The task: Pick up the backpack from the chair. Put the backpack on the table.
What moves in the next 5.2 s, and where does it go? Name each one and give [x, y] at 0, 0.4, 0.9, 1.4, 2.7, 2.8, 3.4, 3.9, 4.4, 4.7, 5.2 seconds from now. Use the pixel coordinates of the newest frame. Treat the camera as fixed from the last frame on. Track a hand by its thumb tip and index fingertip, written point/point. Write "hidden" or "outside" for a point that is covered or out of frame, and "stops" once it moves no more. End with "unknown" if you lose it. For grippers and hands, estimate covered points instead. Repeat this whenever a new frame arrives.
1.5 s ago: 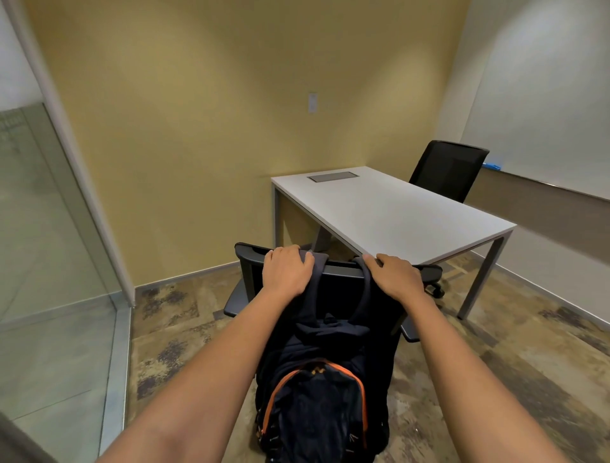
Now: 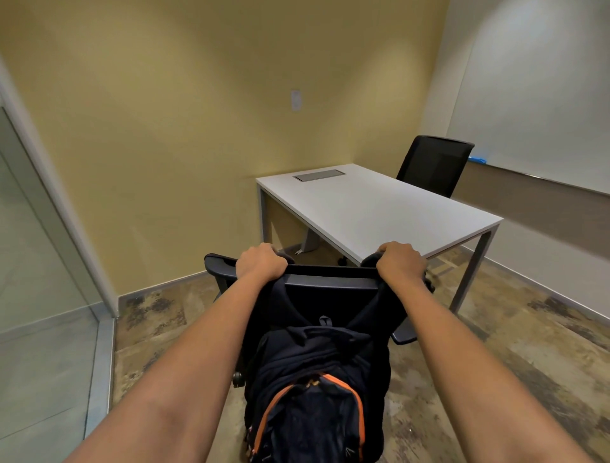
black backpack with orange zipper: [315, 387] [321, 389] [308, 396] [281, 400] [201, 420] [187, 422] [86, 375] [69, 276] [82, 225] [100, 203] [138, 171]
left hand: [276, 262]/[277, 257] [275, 262]/[277, 253] [280, 260]/[226, 251] [239, 250]/[219, 254] [165, 275]/[152, 286] [162, 259]/[138, 273] [73, 177]/[74, 189] [3, 192]/[21, 213] [58, 176]/[64, 190] [79, 151]/[85, 174] [115, 118]/[117, 138]
right hand: [392, 261]/[378, 255] [442, 273]/[426, 264] [438, 309]/[443, 298] [411, 316]/[420, 313] [255, 306]/[255, 298] [228, 298]/[227, 289] [69, 244]/[85, 250] [3, 146]/[21, 151] [49, 108]/[60, 119] [103, 100]/[116, 110] [172, 118]/[176, 128]

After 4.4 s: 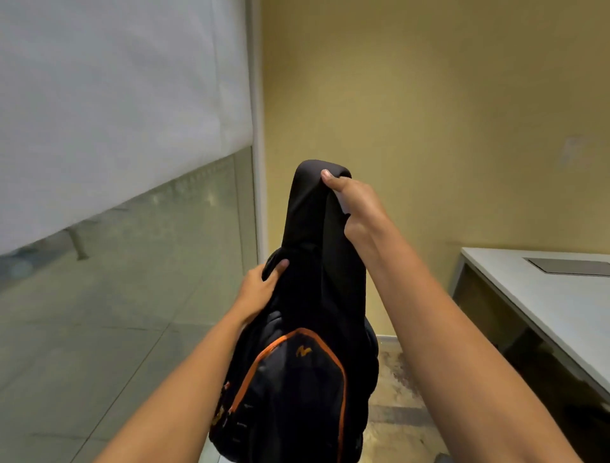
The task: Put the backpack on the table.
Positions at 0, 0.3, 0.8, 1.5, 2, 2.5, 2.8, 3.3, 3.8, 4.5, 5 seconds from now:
black backpack with orange zipper: [300, 358] [321, 312] [356, 253] [398, 222] [430, 209] [486, 201] [510, 198] [527, 190] [535, 191] [535, 208] [535, 210]
left hand: [289, 259]/[287, 274] [313, 218]/[307, 244] [350, 171]/[342, 193] [390, 155]/[385, 171] [415, 152]/[414, 164] [461, 159]/[461, 164] [488, 153]/[484, 162] [508, 148]/[504, 158] [514, 152]/[508, 160] [518, 170]/[506, 171] [527, 182]/[529, 169]
right hand: [317, 174]/[320, 186] [364, 156]/[369, 169] [414, 176]/[411, 187] [436, 191]/[435, 189] [473, 170]/[472, 171] [537, 156]/[535, 159] [566, 154]/[562, 158] [584, 147]/[581, 151] [583, 144]/[578, 150] [577, 165]/[576, 171] [574, 180]/[587, 178]

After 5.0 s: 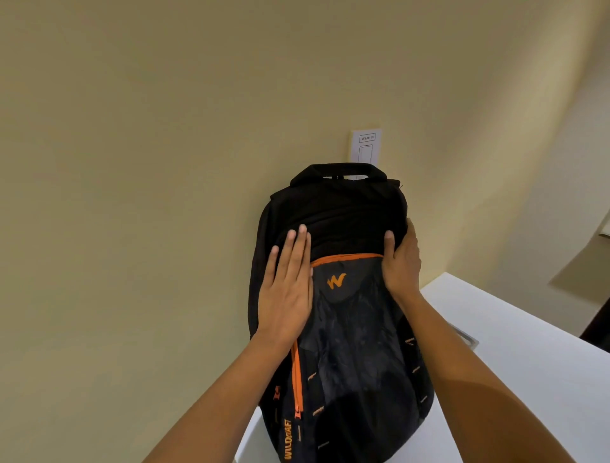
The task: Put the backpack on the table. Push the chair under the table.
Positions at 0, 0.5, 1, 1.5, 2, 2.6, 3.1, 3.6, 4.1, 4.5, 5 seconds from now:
left hand: [306, 266]/[301, 232] [308, 275]/[298, 238] [305, 277]/[297, 239] [312, 316]/[298, 274] [301, 396]/[289, 345] outside outside unknown
right hand: [390, 231]/[406, 219] [365, 280]/[398, 260] [377, 276]/[398, 254] [395, 317]/[416, 287] [409, 391]/[435, 350] outside unknown

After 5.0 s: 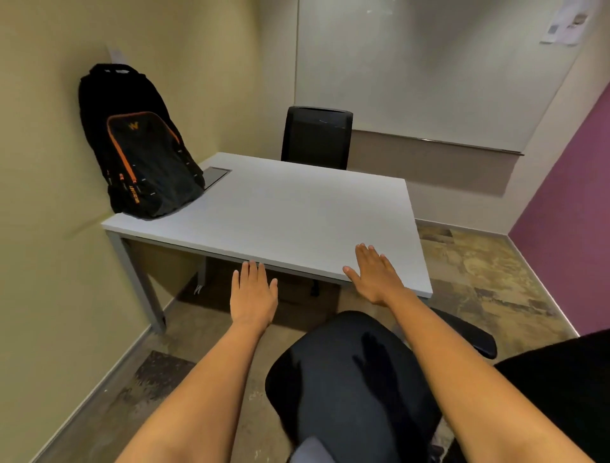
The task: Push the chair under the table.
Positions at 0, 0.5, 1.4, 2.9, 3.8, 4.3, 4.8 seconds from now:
black office chair: [443, 420] [443, 420] [443, 420] [462, 427] [458, 432] [473, 453] [461, 457]
left hand: [273, 276]/[259, 259] [353, 281]/[324, 264] [489, 351]/[433, 344] outside outside outside outside
right hand: [346, 266]/[359, 245] [413, 263]/[412, 236] [523, 299]/[496, 263] outside outside outside outside

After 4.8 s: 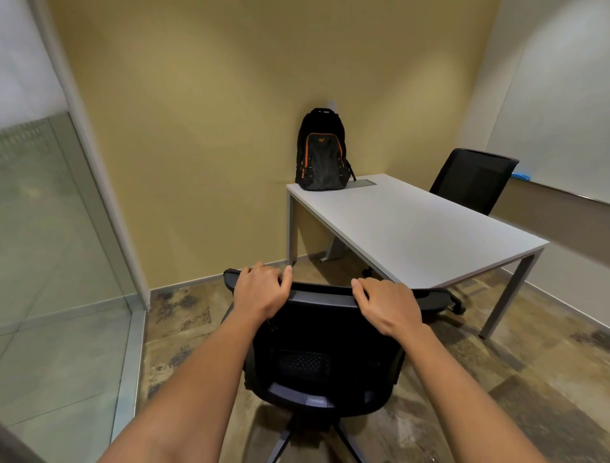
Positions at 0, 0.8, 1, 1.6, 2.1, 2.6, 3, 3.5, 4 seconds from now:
black office chair: [322, 351] [276, 305] [266, 295] [256, 264] [248, 244] [239, 227] [249, 218] [259, 208] [252, 199]
left hand: [288, 265]/[278, 289] [239, 235]/[235, 249] [232, 227]/[233, 237] [232, 203]/[229, 215] [228, 188]/[233, 196] [232, 178]/[236, 183] [241, 172]/[247, 177] [255, 166]/[261, 172] [255, 162]/[260, 168]
right hand: [354, 279]/[362, 300] [302, 243]/[304, 258] [291, 238]/[293, 251] [276, 212]/[278, 223] [263, 196]/[265, 212] [251, 185]/[253, 201] [261, 181]/[262, 195] [274, 176]/[273, 187] [266, 171]/[270, 180]

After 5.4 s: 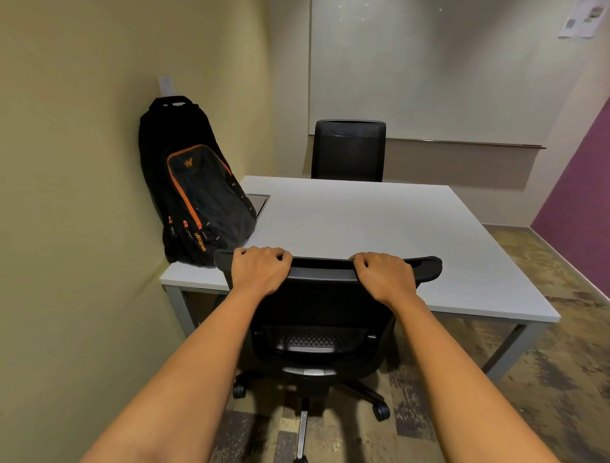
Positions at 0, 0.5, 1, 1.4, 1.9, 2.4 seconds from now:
black office chair: [321, 323] [315, 300] [305, 299] [301, 300] [298, 309] [301, 321]
left hand: [280, 251]/[283, 261] [266, 230]/[276, 232] [268, 229]/[273, 238] [270, 231]/[276, 238] [263, 243]/[266, 230] [273, 277]/[261, 246]
right hand: [360, 253]/[357, 265] [343, 237]/[349, 260] [340, 237]/[340, 252] [340, 238]/[337, 246] [342, 251]/[343, 254] [347, 283]/[354, 256]

